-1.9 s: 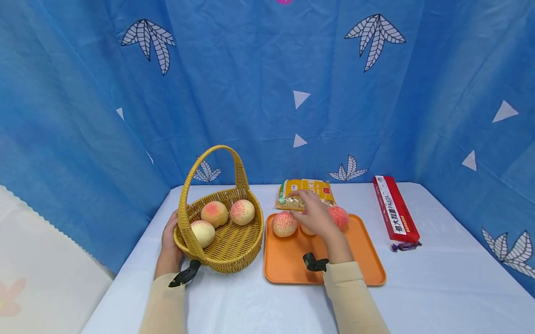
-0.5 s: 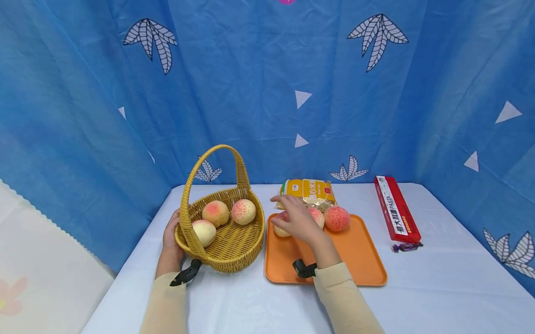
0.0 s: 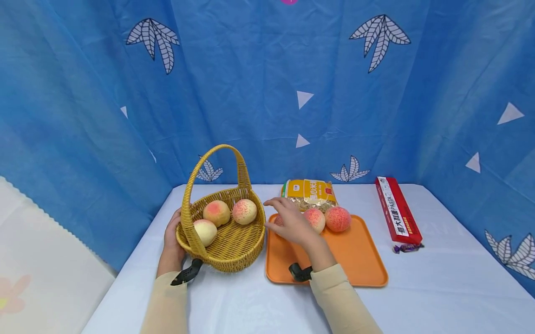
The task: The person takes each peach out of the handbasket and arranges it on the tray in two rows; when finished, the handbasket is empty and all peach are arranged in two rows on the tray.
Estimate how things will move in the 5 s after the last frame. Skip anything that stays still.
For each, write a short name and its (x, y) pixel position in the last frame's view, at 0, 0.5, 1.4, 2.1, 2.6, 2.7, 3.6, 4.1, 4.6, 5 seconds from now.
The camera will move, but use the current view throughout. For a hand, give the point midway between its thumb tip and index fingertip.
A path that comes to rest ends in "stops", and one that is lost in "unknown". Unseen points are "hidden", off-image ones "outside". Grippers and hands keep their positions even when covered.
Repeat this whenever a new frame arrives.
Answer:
pink and cream peach: (244, 212) (244, 212) (244, 212) (244, 212) (243, 212) (243, 212) (242, 218) stops
right hand: (263, 216) (255, 221) (242, 223) (238, 218) (237, 214) (237, 214) (236, 215) stops

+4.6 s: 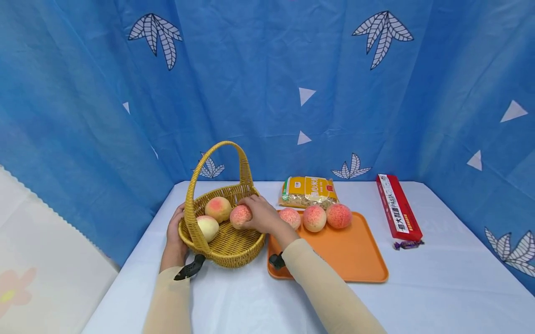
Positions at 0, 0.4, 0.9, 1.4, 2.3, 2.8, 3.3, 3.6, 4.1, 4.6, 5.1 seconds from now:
pink and cream peach: (241, 217) (240, 215) (241, 211) (243, 207) (247, 207) (249, 211) (250, 215) (252, 216) (252, 217) (254, 216) (262, 211)
right hand: (236, 216) (235, 214) (237, 209) (241, 205) (246, 204) (247, 209) (246, 216) (248, 217) (249, 219) (249, 218) (256, 212)

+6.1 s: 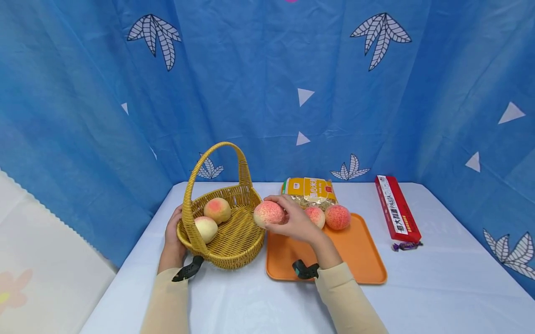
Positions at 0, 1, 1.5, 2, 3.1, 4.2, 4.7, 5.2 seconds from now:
pink and cream peach: (269, 215) (280, 224) (283, 231) (286, 235) (284, 251) (290, 249) stops
right hand: (263, 214) (274, 225) (277, 231) (279, 237) (280, 248) (292, 245) (286, 249) (289, 249)

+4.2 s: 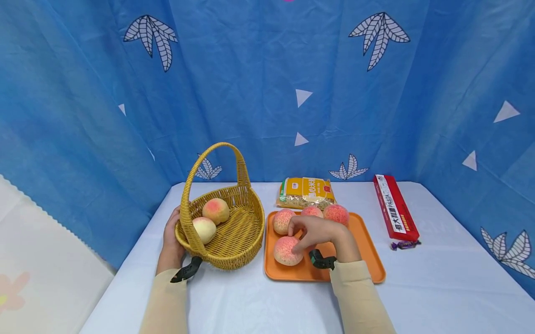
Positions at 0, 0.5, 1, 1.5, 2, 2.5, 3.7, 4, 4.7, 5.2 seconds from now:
right hand: (291, 246) (285, 250) (288, 250) (286, 250) (284, 248) (284, 247) (287, 241) (287, 237) (277, 228) (262, 226)

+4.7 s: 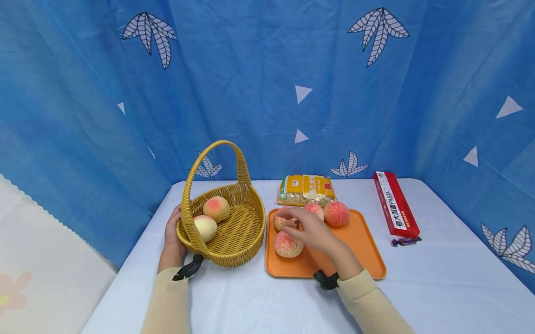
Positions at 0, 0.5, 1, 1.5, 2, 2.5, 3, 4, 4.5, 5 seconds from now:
right hand: (278, 225) (263, 222) (247, 226) (235, 226) (220, 229) (214, 230) (206, 230) (202, 229) (201, 230) (201, 233)

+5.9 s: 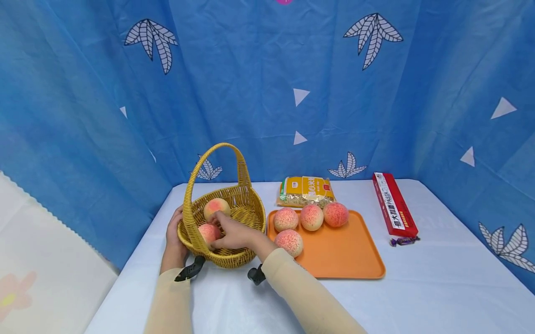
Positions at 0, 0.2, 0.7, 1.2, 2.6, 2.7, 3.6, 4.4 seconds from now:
pink and cream peach: (208, 235) (210, 235) (211, 236) (213, 236) (212, 228) (212, 228) (218, 230) (226, 236)
right hand: (206, 236) (206, 236) (207, 239) (208, 238) (206, 229) (206, 229) (212, 230) (222, 235)

